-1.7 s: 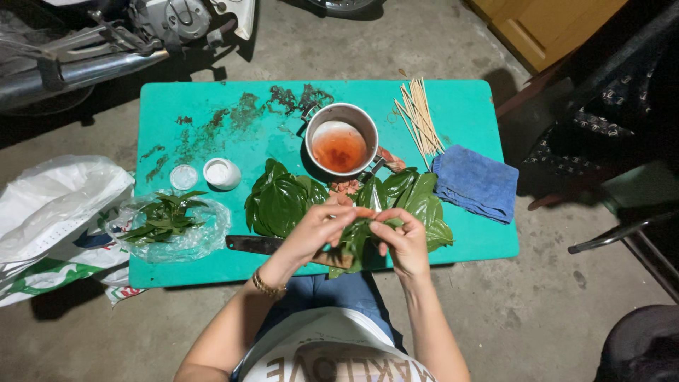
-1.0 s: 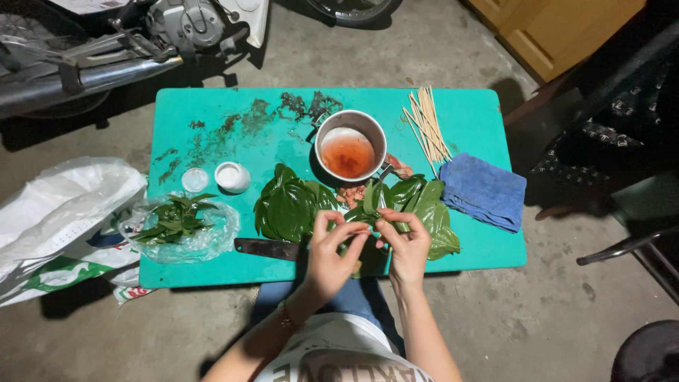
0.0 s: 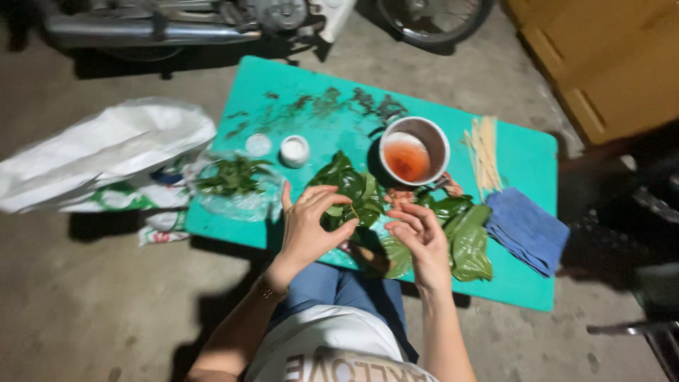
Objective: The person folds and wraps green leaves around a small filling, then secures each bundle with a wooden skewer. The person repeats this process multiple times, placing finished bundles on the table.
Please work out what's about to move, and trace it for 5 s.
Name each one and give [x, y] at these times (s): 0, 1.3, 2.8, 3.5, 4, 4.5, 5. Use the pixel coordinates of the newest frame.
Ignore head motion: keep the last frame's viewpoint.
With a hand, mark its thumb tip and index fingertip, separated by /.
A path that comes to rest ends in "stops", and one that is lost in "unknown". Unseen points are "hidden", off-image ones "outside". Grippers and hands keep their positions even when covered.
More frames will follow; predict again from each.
yellow-handled scissors: [431, 223] [431, 223] [431, 223] [431, 223] [429, 228] [426, 227] [313, 145]
green betel leaf: hidden hidden [372, 205] [272, 192] [321, 194] [288, 200] [295, 180]
left hand: [355, 222]/[347, 203] [327, 187]/[316, 175] [335, 177]/[333, 161] [275, 193]/[278, 183] [321, 198]/[328, 185] [288, 202]/[291, 189] [295, 184]/[299, 162]
right hand: [396, 230]/[403, 208] [393, 230]/[391, 228] [397, 197]/[398, 196] [354, 162]/[351, 161] [429, 247]/[438, 243] [426, 240]/[425, 237] [320, 159]/[331, 154]

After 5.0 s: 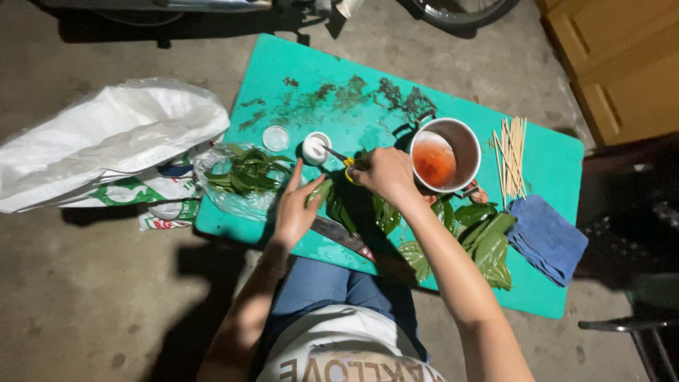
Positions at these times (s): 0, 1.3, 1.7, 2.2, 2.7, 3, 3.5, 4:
yellow-handled scissors: [344, 160] [359, 207] [370, 212] [466, 243] [498, 231] [496, 229] [496, 237] [496, 237]
green betel leaf: [318, 193] [321, 175] [334, 178] [353, 190] [388, 214] [401, 219] [407, 219] [406, 212]
left hand: [318, 197]/[324, 174] [316, 188]/[322, 170] [327, 191]/[335, 174] [345, 199]/[351, 177] [379, 226]/[387, 206] [390, 230]/[397, 212] [399, 229]/[402, 215] [388, 224]/[397, 207]
right hand: [350, 174]/[360, 168] [370, 227]/[379, 220] [376, 230]/[389, 229] [456, 249]/[453, 252] [488, 240]/[494, 246] [485, 244]/[493, 243] [422, 240]/[427, 228] [416, 231]/[421, 224]

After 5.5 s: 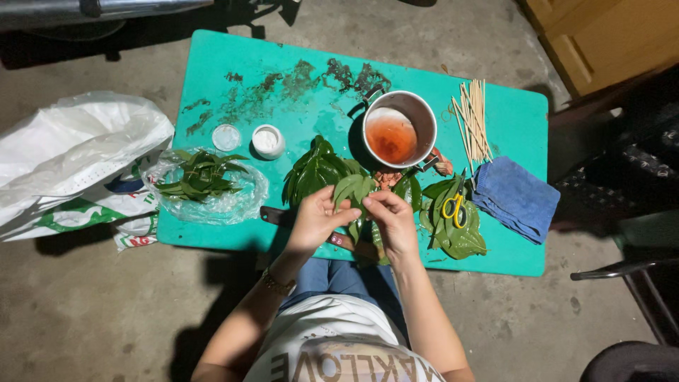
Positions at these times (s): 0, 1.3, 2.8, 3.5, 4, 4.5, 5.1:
right hand: [368, 200]/[368, 196] [366, 210]/[376, 199] [373, 205]/[376, 202] [369, 206]/[371, 200] [377, 200]/[388, 189] [375, 202]/[376, 193] [370, 198]/[377, 194]

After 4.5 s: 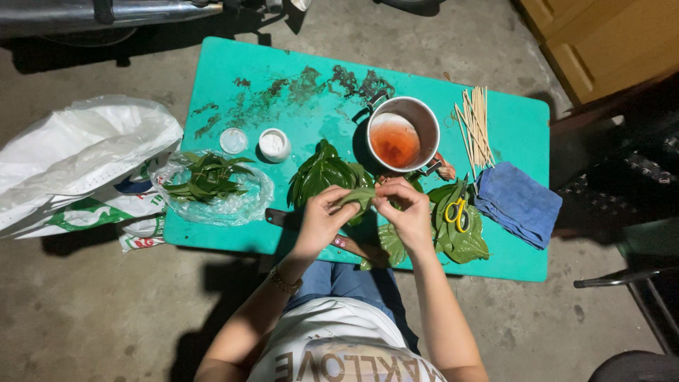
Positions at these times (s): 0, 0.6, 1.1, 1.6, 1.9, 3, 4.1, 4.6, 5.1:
knife with wooden handle: [335, 239] [335, 239] [335, 239] [335, 239] [335, 239] [335, 239] [322, 230] [310, 223] [314, 228]
green betel leaf: [359, 198] [354, 195] [353, 195] [355, 193] [345, 193] [344, 195] [258, 198] [255, 200] hidden
left hand: [355, 207]/[359, 198] [356, 206]/[357, 196] [351, 204]/[356, 192] [350, 197]/[334, 177] [340, 191]/[329, 171] [336, 200]/[325, 176] [253, 200]/[248, 198] [247, 202]/[242, 198] [310, 185]/[296, 174]
right hand: [374, 202]/[375, 194] [369, 198]/[376, 194] [368, 197]/[370, 192] [358, 199]/[365, 197] [350, 205]/[352, 193] [351, 199]/[351, 196] [346, 250]/[347, 235] [333, 247]/[328, 224] [326, 244]/[327, 223]

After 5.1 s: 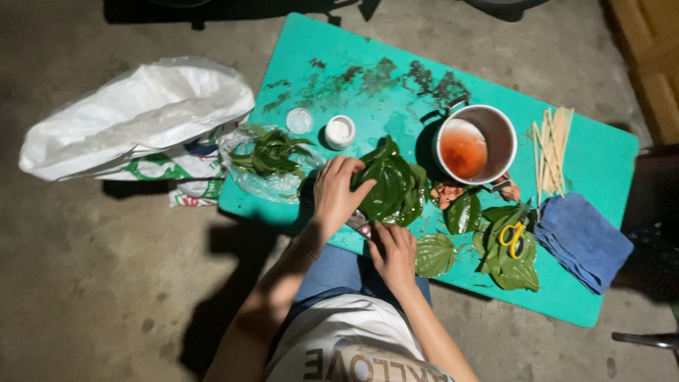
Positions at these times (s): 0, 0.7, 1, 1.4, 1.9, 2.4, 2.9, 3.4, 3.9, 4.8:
yellow-handled scissors: [516, 231] [516, 231] [516, 231] [516, 231] [516, 225] [512, 227] [403, 180] [339, 141] [364, 154] [402, 214]
green betel leaf: hidden [405, 192] [422, 202] [371, 194] [378, 184] [370, 189] [316, 185] [299, 189] [306, 175] [357, 172]
left hand: [371, 182]/[360, 169] [399, 181]/[402, 175] [395, 174]/[402, 162] [368, 196]/[378, 188] [368, 197]/[377, 182] [360, 197]/[370, 181] [311, 196]/[318, 176] [294, 200]/[299, 181] [302, 187]/[306, 170] [345, 183]/[356, 164]
right hand: [372, 244]/[377, 223] [395, 208]/[411, 182] [439, 204]/[434, 190] [416, 192]/[415, 185] [491, 232]/[497, 229] [506, 236]/[513, 240] [412, 193]/[417, 189] [345, 150]/[361, 147] [387, 159]/[385, 170] [414, 235]/[421, 224]

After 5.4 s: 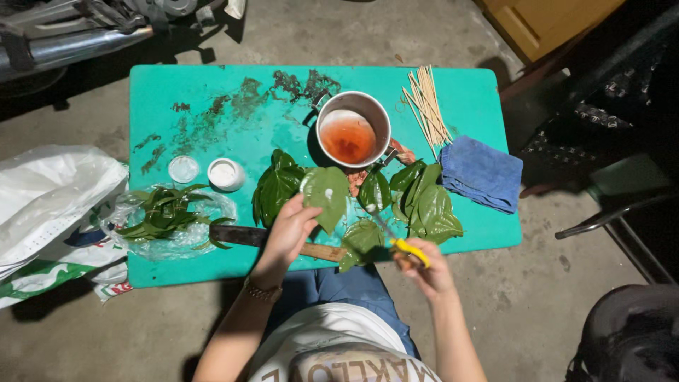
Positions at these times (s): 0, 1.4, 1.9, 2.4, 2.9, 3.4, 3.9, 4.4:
yellow-handled scissors: [398, 242] [432, 209] [429, 206] [438, 201] stops
green betel leaf: [325, 195] [339, 204] [345, 204] [357, 205] [384, 187] [447, 175] [428, 138] [403, 130]
left hand: [318, 208]/[325, 189] [333, 209]/[340, 197] [346, 231]/[345, 192] [327, 196]/[355, 191] [364, 196]/[355, 167] [359, 139]/[359, 137] [410, 138]/[404, 138] [394, 141]/[394, 145]
right hand: [413, 254]/[401, 248] [431, 221]/[438, 224] [427, 217]/[433, 221] [391, 223]/[385, 217] [398, 206]/[410, 193] [457, 192]/[471, 184] [434, 159]/[442, 153] [410, 151]/[417, 146]

